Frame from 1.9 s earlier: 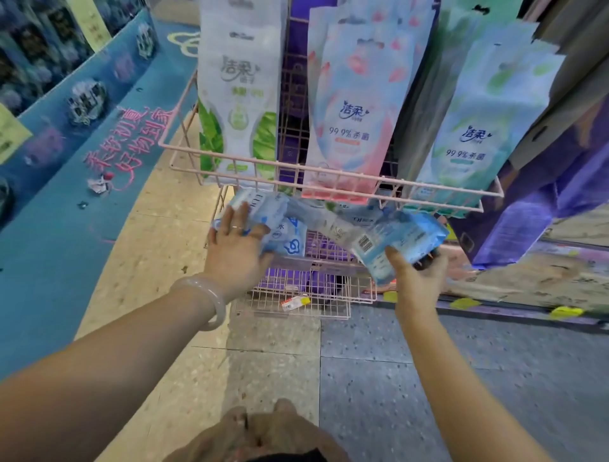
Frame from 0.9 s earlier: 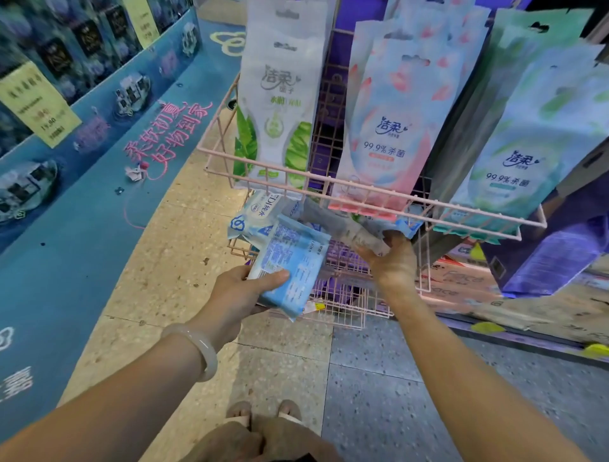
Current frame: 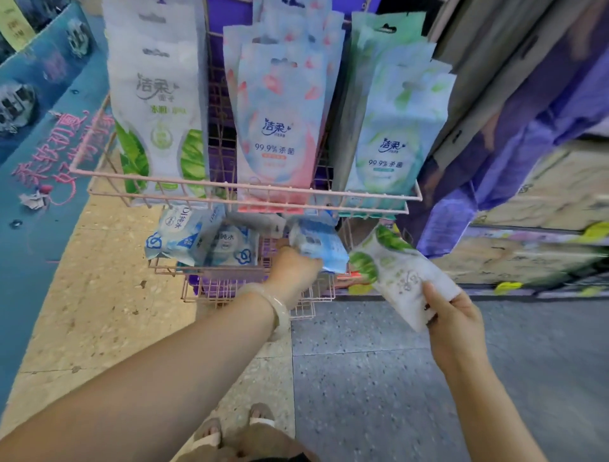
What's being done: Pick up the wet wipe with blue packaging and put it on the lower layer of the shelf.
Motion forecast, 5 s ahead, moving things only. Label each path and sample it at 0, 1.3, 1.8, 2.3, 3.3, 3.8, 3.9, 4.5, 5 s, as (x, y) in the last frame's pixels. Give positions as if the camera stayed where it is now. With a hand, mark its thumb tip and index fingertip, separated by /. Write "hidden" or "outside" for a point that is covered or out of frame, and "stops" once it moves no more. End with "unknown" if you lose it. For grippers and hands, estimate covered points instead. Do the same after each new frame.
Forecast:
blue EDI wet wipe pack: (320, 244) (265, 250) (275, 249) stops
white wipe pack with green leaves: (402, 274) (156, 306) (149, 303) (149, 295) (163, 305) (179, 289) (176, 284) (215, 307) (173, 291)
white wipe pack with green leaves: (262, 223) (262, 223) (261, 219) (257, 223) (262, 252) (275, 275) (274, 275) (279, 269) (342, 275)
left hand: (321, 260)/(309, 253) (204, 302)/(203, 293) (197, 303)/(198, 292) (199, 298)/(199, 288) (200, 288)/(200, 279) (193, 280)/(221, 281) (173, 273)/(220, 274) (238, 304)/(253, 310) (187, 293)/(196, 276)
right hand: (424, 284)/(419, 269) (314, 263)/(328, 237) (272, 220)/(294, 201) (267, 222)/(275, 216) (277, 269)/(279, 279) (284, 306)/(292, 300) (287, 296)/(308, 290) (271, 296)/(279, 284) (365, 287)/(362, 281)

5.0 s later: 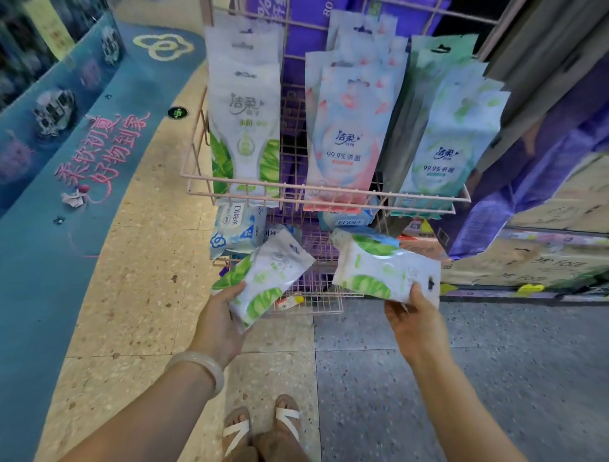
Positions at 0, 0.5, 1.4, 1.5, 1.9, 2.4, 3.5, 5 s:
white wipe pack with green leaves: (265, 276) (302, 278) (247, 146) (246, 150) (249, 104) (254, 127) (248, 142) (235, 146)
white wipe pack with green leaves: (385, 270) (318, 265) (226, 105) (227, 112) (233, 58) (238, 87) (230, 95) hidden
left hand: (249, 282)/(255, 268) (294, 292)/(296, 269) (250, 142)/(249, 101) (242, 148)/(234, 83) (239, 97)/(212, 14) (245, 126)/(219, 61) (257, 142)/(237, 40) (377, 147)/(345, 100)
right hand: (408, 281)/(405, 275) (331, 253)/(337, 249) (247, 142)/(253, 93) (250, 136)/(256, 91) (257, 89)/(262, 37) (225, 103)/(262, 87) (219, 105)/(257, 63) (412, 36)/(373, 73)

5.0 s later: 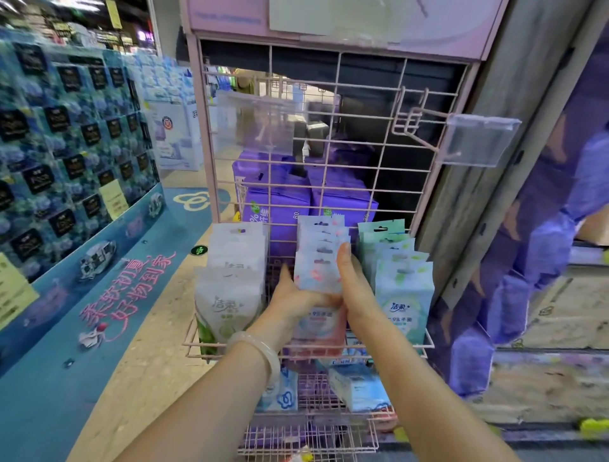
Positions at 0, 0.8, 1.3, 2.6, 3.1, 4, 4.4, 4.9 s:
blue EDI wet wipe pack: (232, 383) (232, 383) (232, 383) (232, 383) (232, 383) (232, 383) (236, 367) (267, 370)
white wipe pack with green leaves: (228, 312) (237, 304) (236, 296) (225, 308) stops
bunch of green and blue wipe packs: (402, 301) (402, 301) (402, 301) (401, 300) (395, 312) stops
left hand: (341, 305)/(316, 267) (246, 285)/(243, 262) (247, 275)/(235, 269) (426, 317)/(372, 270) (317, 397)/(319, 374) (258, 410)/(227, 405) (256, 376)/(198, 388) (276, 398)/(236, 374)
right hand: (343, 242)/(335, 246) (237, 276)/(241, 265) (243, 270)/(260, 269) (438, 271)/(438, 262) (326, 404)/(320, 378) (360, 412)/(364, 368) (359, 411)/(359, 372) (348, 410)/(353, 375)

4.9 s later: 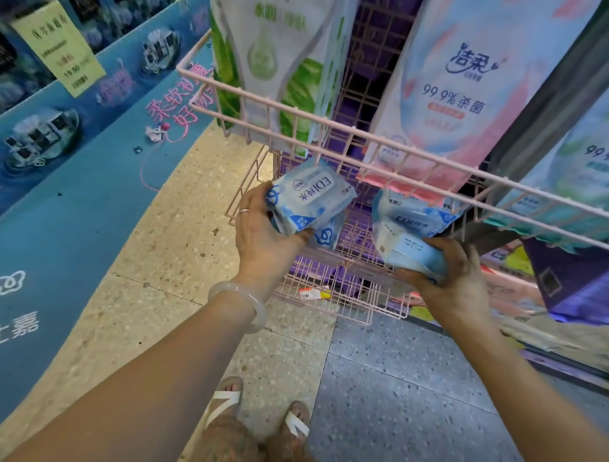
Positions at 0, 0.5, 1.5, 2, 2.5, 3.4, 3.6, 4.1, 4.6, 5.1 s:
blue EDI wet wipe pack: (411, 251) (393, 245) (369, 235) (357, 231) (357, 231) (357, 231) (357, 231) (357, 231) (394, 224) (390, 232)
blue EDI wet wipe pack: (310, 194) (328, 200) (298, 202) (298, 185) (298, 170) (316, 163) (326, 170) (318, 176) stops
blue EDI wet wipe pack: (324, 231) (324, 231) (324, 231) (324, 231) (324, 231) (324, 231) (324, 231) (324, 231) (295, 209) (293, 211)
left hand: (313, 229)/(272, 185) (330, 213)/(292, 174) (316, 227)/(308, 224) (253, 197)/(249, 179) (297, 185)/(268, 165) (313, 183)/(288, 159) (314, 178)/(302, 167) (296, 186)/(280, 162) (340, 223)/(334, 197) (375, 233)/(362, 204)
right hand: (398, 274)/(421, 241) (382, 262)/(406, 235) (315, 217)/(344, 208) unknown

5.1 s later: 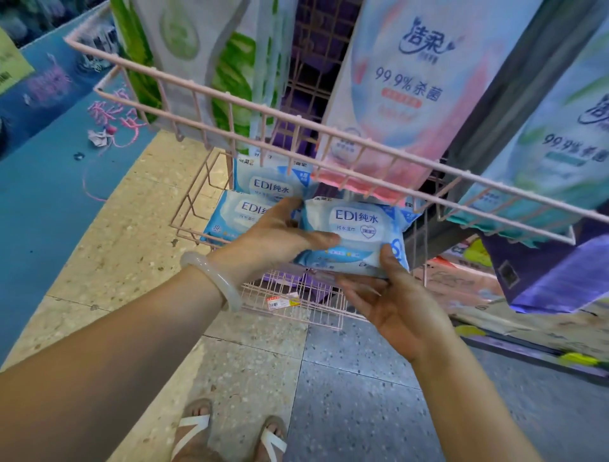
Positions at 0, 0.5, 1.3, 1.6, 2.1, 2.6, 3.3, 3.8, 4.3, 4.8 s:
blue EDI wet wipe pack: (354, 235) (361, 247) (375, 256) (375, 256) (363, 252) (357, 249) (351, 246) (353, 248) (348, 246) (355, 246)
blue EDI wet wipe pack: (272, 181) (272, 181) (272, 181) (272, 181) (275, 182) (277, 180) (285, 181) stops
blue EDI wet wipe pack: (247, 216) (247, 216) (247, 216) (247, 216) (267, 222) (270, 221) (285, 225) (281, 224) (287, 228) (273, 223)
blue EDI wet wipe pack: (379, 211) (379, 211) (384, 208) (376, 208) (372, 207) (372, 207) (366, 206) (364, 206) (365, 206) (370, 209)
left hand: (338, 236)/(323, 206) (347, 239)/(344, 239) (355, 231)/(351, 203) (344, 230)/(341, 189) (284, 224)/(238, 195) (280, 223)/(247, 191) (297, 228)/(254, 149) (298, 227)/(239, 162) (300, 230)/(278, 165) (317, 261)/(291, 205)
right hand: (381, 248)/(355, 254) (377, 252)/(384, 247) (396, 220)/(400, 214) (384, 223)/(389, 212) (374, 235)/(382, 232) (360, 245)/(371, 239) (343, 235)/(387, 196) (341, 243)/(405, 198) (334, 244)/(377, 196) (331, 266)/(357, 228)

